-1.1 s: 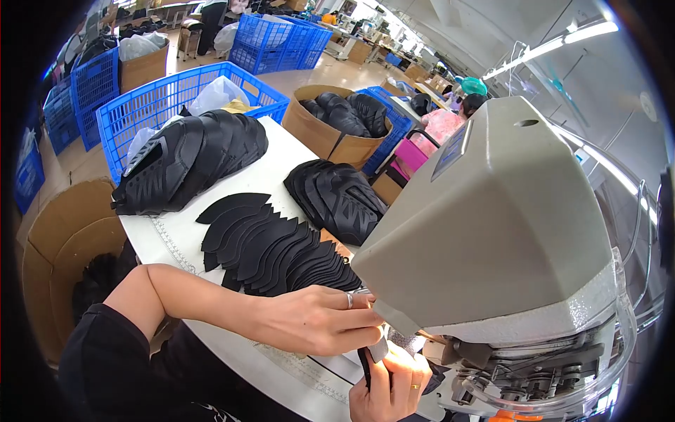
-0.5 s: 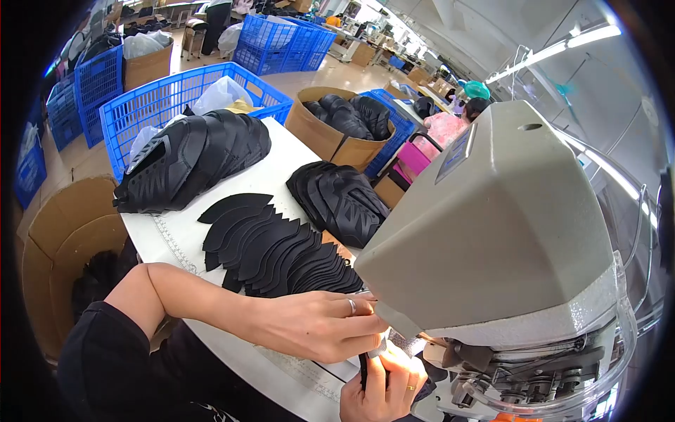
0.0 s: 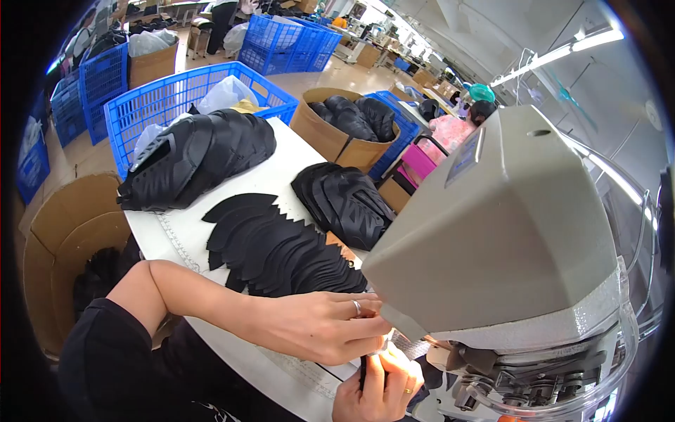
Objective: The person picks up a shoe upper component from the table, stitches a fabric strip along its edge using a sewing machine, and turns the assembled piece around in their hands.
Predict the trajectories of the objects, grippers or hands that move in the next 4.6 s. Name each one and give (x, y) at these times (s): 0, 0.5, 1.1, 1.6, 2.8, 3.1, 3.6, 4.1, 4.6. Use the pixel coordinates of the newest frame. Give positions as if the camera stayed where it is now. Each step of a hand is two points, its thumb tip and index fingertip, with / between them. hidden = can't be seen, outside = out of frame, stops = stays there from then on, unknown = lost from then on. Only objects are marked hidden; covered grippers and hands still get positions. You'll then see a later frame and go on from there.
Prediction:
black shoe upper: (418, 361) (421, 370) (415, 366) (413, 364) (417, 371) (419, 370) (411, 356) (387, 372) (385, 384)
left hand: (353, 339)/(366, 329) (348, 343)/(361, 336) (349, 342)/(370, 331) (348, 337)/(366, 329) (349, 330)/(374, 325) (351, 330)/(376, 325) (357, 331)/(368, 327) (345, 314)/(364, 308) (352, 316)/(356, 311)
right hand: (376, 364)/(373, 347) (378, 373)/(371, 359) (374, 367)/(372, 351) (371, 374)/(370, 353) (365, 372)/(370, 341) (368, 366)/(373, 337) (382, 360)/(373, 343) (383, 357)/(380, 348) (394, 351)/(391, 348)

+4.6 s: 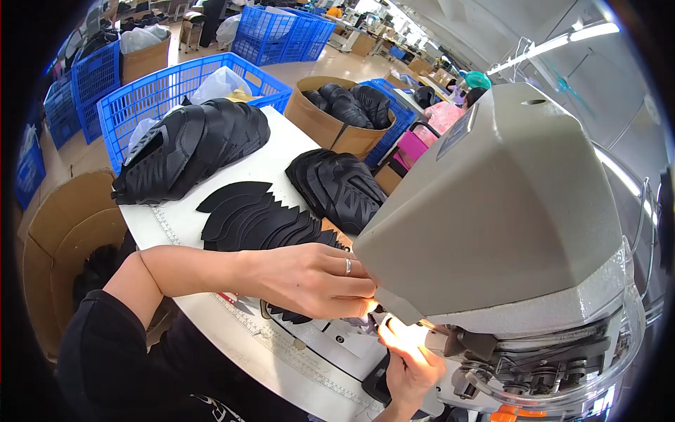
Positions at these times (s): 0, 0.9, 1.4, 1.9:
black shoe upper: (382, 371) (387, 374) (385, 382) (394, 378)
left hand: (347, 301)/(350, 296) (346, 290)/(353, 287) (344, 297)/(365, 290) (342, 376)/(362, 347)
right hand: (391, 338)/(388, 334) (401, 330)/(402, 328) (395, 333)/(397, 324) (336, 392)/(348, 384)

